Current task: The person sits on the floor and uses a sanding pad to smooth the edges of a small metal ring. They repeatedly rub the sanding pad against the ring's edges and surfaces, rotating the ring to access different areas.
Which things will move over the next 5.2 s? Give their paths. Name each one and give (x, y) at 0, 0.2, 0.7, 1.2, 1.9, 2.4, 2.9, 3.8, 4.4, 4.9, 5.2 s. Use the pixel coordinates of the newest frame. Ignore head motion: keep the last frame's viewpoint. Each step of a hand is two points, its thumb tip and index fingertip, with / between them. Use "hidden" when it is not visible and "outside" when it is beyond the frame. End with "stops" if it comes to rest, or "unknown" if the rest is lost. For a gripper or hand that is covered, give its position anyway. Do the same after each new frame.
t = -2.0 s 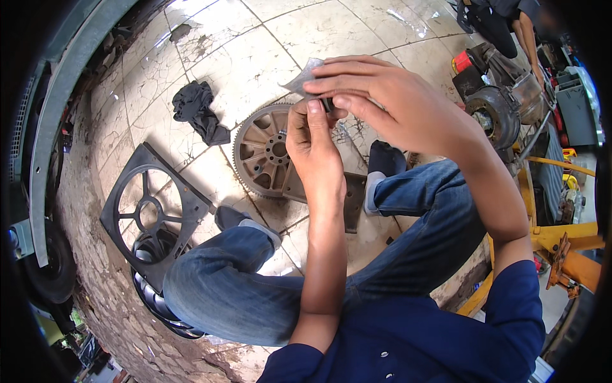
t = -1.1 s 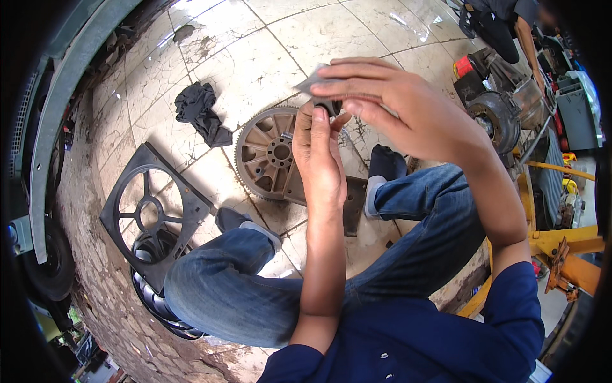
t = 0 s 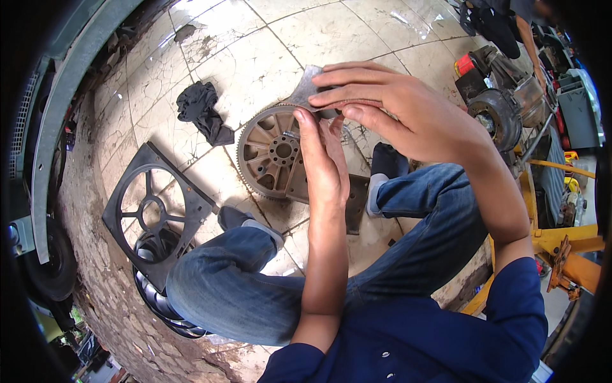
small dark metal ring: (327, 112) (325, 114) (323, 111) (324, 107) (329, 108) (325, 108) (327, 109) (337, 113) (340, 106) (327, 109) (330, 113)
gray and red sanding pad: (311, 92) (311, 93) (317, 90) (318, 90) (319, 89) (320, 89) (322, 88) (318, 91) (330, 85) (330, 90) (323, 93)
left hand: (290, 112)/(316, 80) (276, 116)/(315, 85) (267, 122)/(314, 86) (309, 109)/(312, 82) (307, 106)/(323, 87) (305, 107)/(322, 86) (310, 108)/(322, 81) (314, 108)/(327, 85) (327, 107)/(335, 92) (341, 106)/(330, 86) (346, 110)/(328, 83)
right hand: (349, 102)/(325, 95) (348, 99)/(325, 94) (353, 95)/(326, 92) (350, 100)/(322, 89) (359, 103)/(325, 92) (362, 105)/(327, 93) (356, 103)/(328, 92) (361, 104)/(332, 93) (363, 103)/(340, 91) stops

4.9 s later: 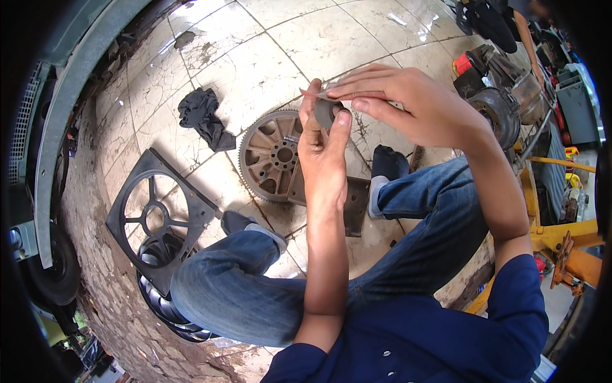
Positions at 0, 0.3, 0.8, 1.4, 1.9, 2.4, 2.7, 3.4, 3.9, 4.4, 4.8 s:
small dark metal ring: (326, 112) (329, 116) (331, 121) (331, 116) (332, 119) (335, 117) (336, 127) (334, 132) (333, 128) (333, 124) (332, 121)
gray and red sanding pad: (327, 94) (320, 97) (318, 103) (323, 94) (322, 100) (323, 96) (316, 110) (322, 106) (314, 117) (317, 112) (333, 91)
left hand: (338, 109)/(328, 89) (344, 113)/(327, 86) (346, 113)/(332, 96) (344, 111)/(333, 99) (350, 113)/(334, 95) (358, 119)/(341, 95) (359, 120)/(349, 102) (354, 123)/(345, 107) (347, 128)/(346, 119) (346, 129)/(344, 116) (348, 124)/(344, 108)
right hand: (359, 103)/(335, 93) (362, 103)/(338, 94) (366, 110)/(334, 103) (370, 109)/(340, 103) (362, 106)/(336, 101) (361, 104)/(338, 97) (360, 117)/(332, 108) (365, 123)/(338, 112) (358, 128)/(331, 119) (358, 127)/(335, 115) (365, 122)/(338, 111)

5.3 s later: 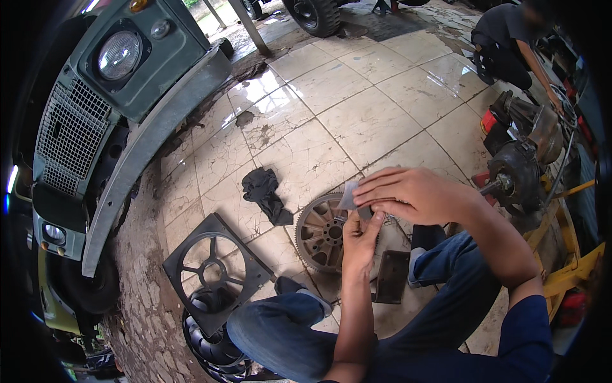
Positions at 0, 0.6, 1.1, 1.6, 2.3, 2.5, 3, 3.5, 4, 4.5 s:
small dark metal ring: (365, 212) (363, 212) (367, 213) (371, 215) (381, 208) (384, 208) (385, 207) (385, 209) stops
gray and red sanding pad: (352, 195) (348, 195) (350, 201) (350, 204) (359, 196) (359, 196) (359, 198) (360, 202) (360, 201) (358, 207)
left hand: (377, 215)/(375, 204) (375, 214)/(374, 205) (380, 209)/(375, 196) (386, 211)/(383, 200) (396, 214)/(386, 194) (397, 214)/(389, 194) (401, 215)/(397, 200) (396, 219)/(392, 207) (398, 215)/(394, 210) (395, 216)/(391, 204)
right hand: (378, 215)/(359, 207) (373, 213)/(355, 203) (376, 211)/(360, 204) (377, 214)/(361, 208) (384, 211)/(369, 207) stops

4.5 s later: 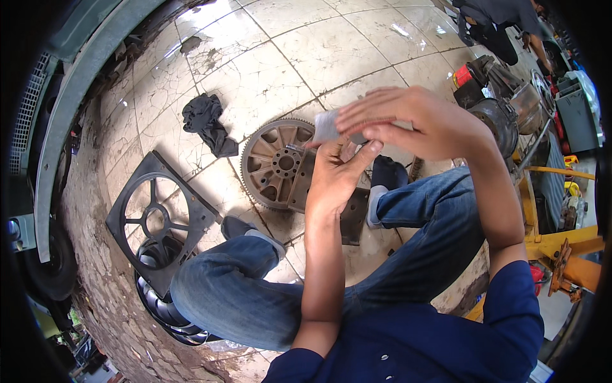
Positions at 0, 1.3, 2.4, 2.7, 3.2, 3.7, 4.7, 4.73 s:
small dark metal ring: (358, 138) (352, 129) (351, 134) (347, 130) (344, 132) (336, 132) stops
gray and red sanding pad: (332, 126) (341, 113) (335, 119) (338, 110) (332, 114) (325, 110) (317, 111) (317, 111)
left hand: (372, 145)/(367, 130) (358, 137)/(363, 123) (352, 136)/(357, 121) (347, 139)/(356, 122) (340, 135)/(352, 120) (327, 134)/(339, 113) (325, 132)/(337, 105) (327, 131)/(339, 103)
right hand: (369, 135)/(347, 126) (377, 126)/(353, 121) (375, 124)/(351, 119) (369, 130)/(347, 120) (364, 132)/(342, 123) (352, 128)/(330, 118) (353, 124)/(330, 113) (353, 123)/(331, 111)

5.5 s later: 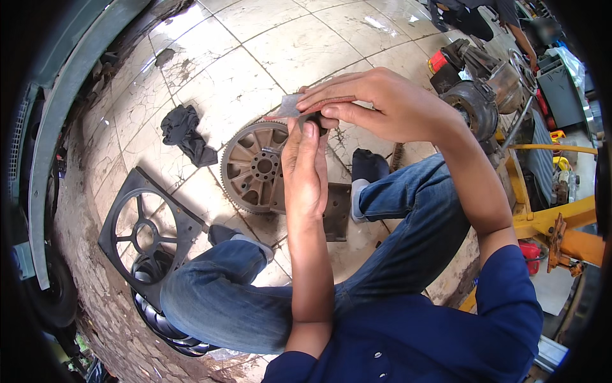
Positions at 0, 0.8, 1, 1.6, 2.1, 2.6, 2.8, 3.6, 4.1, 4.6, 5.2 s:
left hand: (304, 125)/(318, 104) (302, 125)/(314, 109) (311, 125)/(324, 110) (314, 125)/(325, 109) (321, 129)/(333, 114) (317, 128)/(329, 108) (318, 128)/(329, 109) (316, 124)/(326, 103) (323, 128)/(338, 110) (321, 125)/(331, 111) (316, 124)/(326, 104)
right hand: (333, 121)/(304, 115) (330, 118)/(304, 111) (335, 109)/(310, 102) (333, 125)/(307, 116) (335, 122)/(308, 114) (329, 123)/(307, 118) (331, 124)/(309, 120) (336, 115)/(310, 108) (335, 107)/(312, 99) (337, 113)/(314, 107) (334, 115)/(311, 106)

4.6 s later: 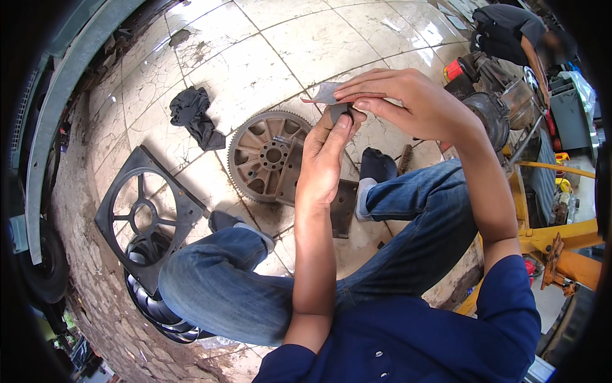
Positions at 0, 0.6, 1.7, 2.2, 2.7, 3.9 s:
gray and red sanding pad: (330, 94) (323, 101) (324, 93) (322, 97) stops

